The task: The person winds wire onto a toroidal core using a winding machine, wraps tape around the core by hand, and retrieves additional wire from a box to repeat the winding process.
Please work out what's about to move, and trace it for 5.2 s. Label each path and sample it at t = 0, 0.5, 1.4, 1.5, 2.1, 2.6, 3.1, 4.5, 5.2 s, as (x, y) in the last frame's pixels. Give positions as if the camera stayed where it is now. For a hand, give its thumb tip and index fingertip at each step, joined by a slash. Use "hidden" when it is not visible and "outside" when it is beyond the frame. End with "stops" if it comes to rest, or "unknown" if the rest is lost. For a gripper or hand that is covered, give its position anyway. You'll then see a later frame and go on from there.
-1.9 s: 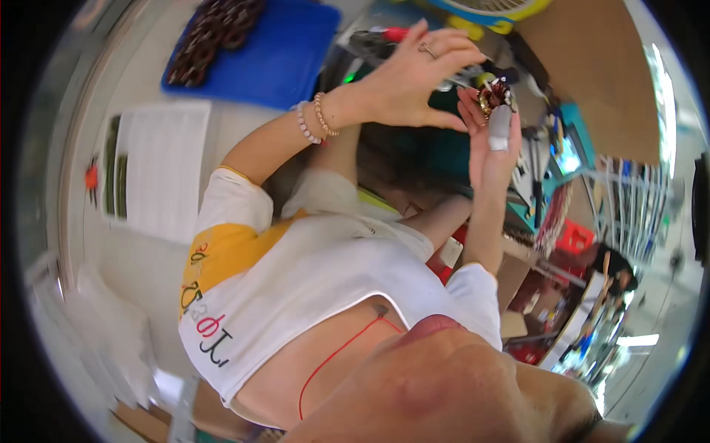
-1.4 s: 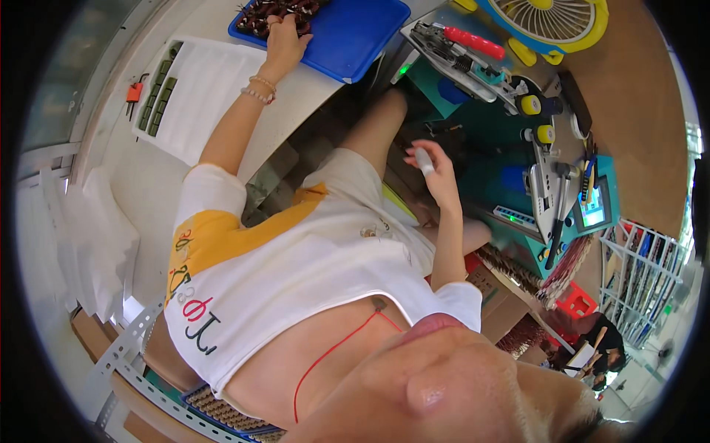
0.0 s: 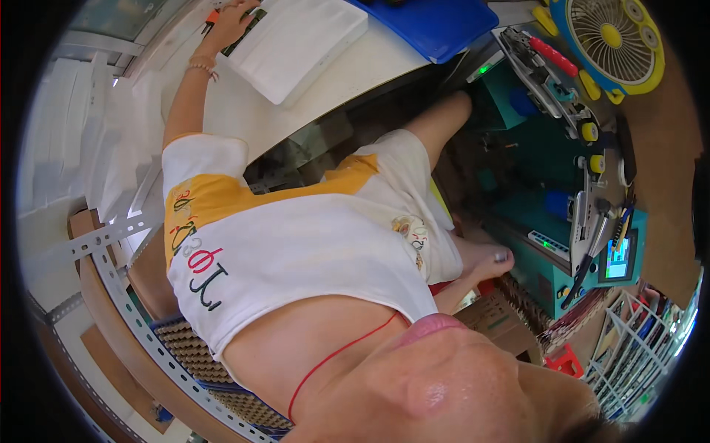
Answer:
green toroidal core: hidden hidden (518, 151) (527, 154) (545, 149) (596, 141) (593, 140) hidden hidden
red toggle clamp handle: (554, 56) (554, 56) (554, 56) (554, 56) (554, 56) (553, 25) (564, 63) (556, 58) (556, 58)
left hand: (249, 14)/(254, 5) outside (507, 171)/(557, 147) (516, 175)/(570, 156) (539, 165)/(593, 156) (575, 32)/(554, 38) (572, 69)/(578, 64) (416, 118)/(421, 121) (414, 122)/(419, 125)
right hand: (505, 255)/(512, 251) (491, 258)/(502, 252) (519, 193)/(538, 161) (525, 191)/(538, 159) (548, 178)/(553, 153) (596, 160)/(600, 143) (587, 193)/(603, 176) (514, 361)/(507, 363) (517, 377)/(516, 380)

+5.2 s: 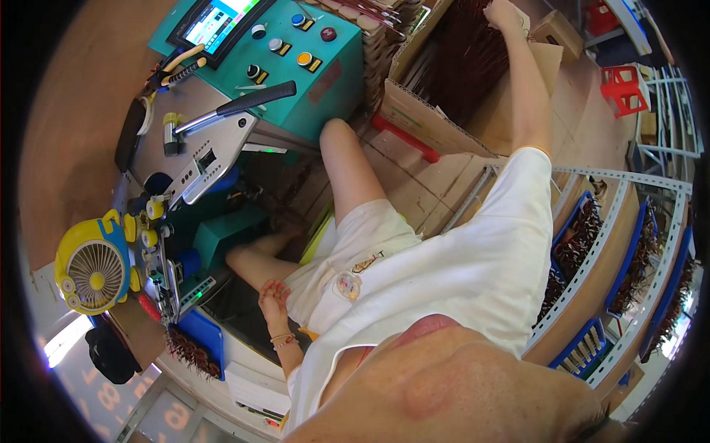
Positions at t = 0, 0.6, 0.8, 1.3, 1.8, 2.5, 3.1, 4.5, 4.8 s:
red-brown copper wire: hidden hidden hidden outside (387, 40) (174, 289) (183, 267) (115, 302) hidden
left hand: (270, 286)/(271, 279) (271, 284)/(272, 278) (271, 282)/(272, 276) (263, 262)/(266, 258) (196, 307)/(160, 293) (182, 295)/(177, 270) (190, 272)/(199, 252) (133, 250)/(134, 233) (102, 226)/(96, 217)
right hand: (489, 4)/(495, 3) (507, 4)/outside (498, 1)/outside outside (129, 360)/(98, 357) (170, 280)/(153, 296) (184, 254)/(158, 269) unknown

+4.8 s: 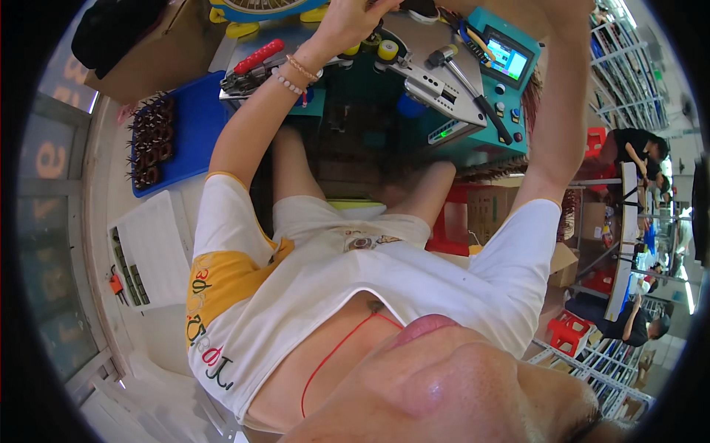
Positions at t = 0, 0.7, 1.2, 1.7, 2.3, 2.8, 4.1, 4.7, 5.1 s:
red-brown copper wire: hidden hidden hidden hidden (345, 118) (363, 75) (380, 13) (382, 25) (379, 13)
left hand: outside (346, 100)/(342, 91) (364, 87)/(350, 70) (372, 76)/(377, 72) (350, 89)/(359, 96) (355, 88)/(364, 96) (368, 55)/(356, 39) stops

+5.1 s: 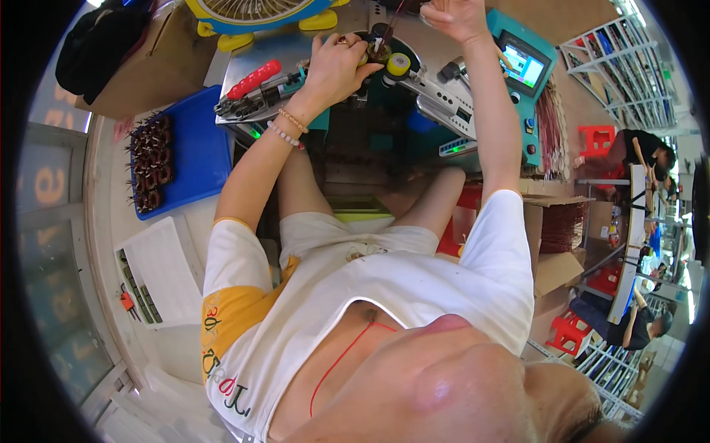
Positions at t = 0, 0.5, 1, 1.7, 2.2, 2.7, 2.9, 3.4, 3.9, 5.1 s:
red-brown copper wire: (392, 22) hidden hidden (383, 102) (356, 132) (384, 87) (382, 95) (401, 99) (389, 103) (404, 107)
left hand: (375, 66)/(364, 48) (377, 69)/(367, 52) (380, 63)/(369, 48) (378, 62)/(371, 48) (378, 104)/(371, 83) (386, 118)/(401, 109) (360, 117)/(379, 111) (393, 126)/(389, 110) (370, 122)/(383, 111) (305, 46)/(290, 49)
right hand: outside outside (355, 106)/(358, 111) (385, 15)/(378, 9) (380, 98)/(359, 89) (391, 25)/(378, 15) (389, 23)/(377, 14) (394, 65)/(386, 43) (378, 32)/(367, 28) (411, 72)/(387, 48)

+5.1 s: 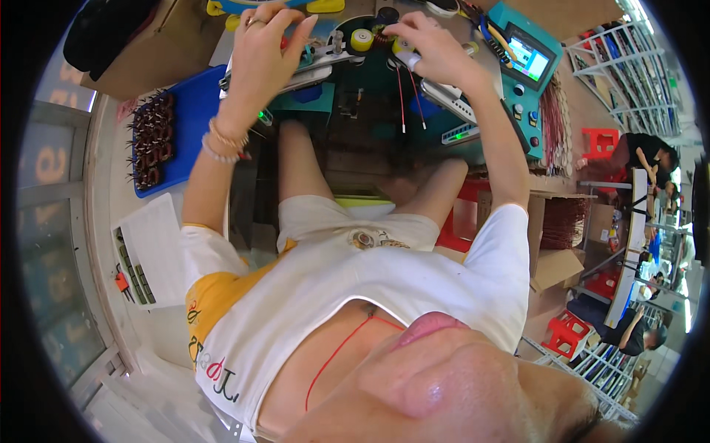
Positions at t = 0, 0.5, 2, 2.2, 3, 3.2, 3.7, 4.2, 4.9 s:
green toroidal core: (385, 33) (412, 5) (380, 182) (382, 175) (377, 172) (359, 153) (342, 119) (336, 121) (375, 114)
red-brown copper wire: (407, 89) (455, 74) (383, 226) (384, 225) (379, 219) (358, 207) (347, 175) (343, 173) (350, 149)
mallet with black grip: (507, 111) (507, 111) (507, 111) (507, 111) (507, 111) (507, 111) (414, 151) (441, 120) (480, 83)
red toggle clamp handle: (284, 44) (211, 59) hidden hidden hidden hidden hidden hidden (256, 57)
left hand: (312, 23)/(297, 25) (214, 22)/(228, 42) (376, 152)/(387, 166) (369, 147)/(385, 158) (360, 144)/(375, 160) (353, 124)/(371, 142) (322, 85)/(353, 104) (315, 88)/(347, 108) (346, 87)/(382, 102)
right hand: (415, 55)/(392, 31) (391, 26)/(410, 11) (380, 181)/(382, 160) (376, 185)/(376, 158) (380, 175)/(381, 149) (488, 122)/(502, 105) (437, 187)/(435, 176) (458, 160)/(458, 152) (424, 133)/(421, 110)

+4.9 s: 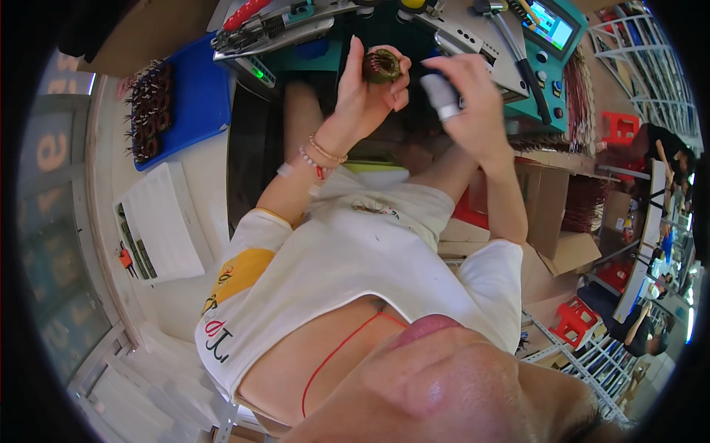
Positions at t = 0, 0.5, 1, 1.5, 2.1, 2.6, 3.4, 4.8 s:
green toroidal core: (383, 65) outside outside outside outside stops
red-brown copper wire: (355, 105) (438, 52) (383, 32) (385, 35) (396, 44) (376, 46) (381, 30) (385, 25)
red toggle clamp handle: (246, 11) (246, 11) (177, 16) outside stops
left hand: (350, 38)/(391, 53) outside outside/(188, 19) outside (370, 40)/(392, 40) (396, 48)/(392, 30) (388, 55)/(380, 30) (394, 32)/(392, 6)
right hand: (439, 88)/(435, 62) (438, 4)/outside outside outside outside (398, 21)/(374, 1) outside (418, 39)/(397, 19)

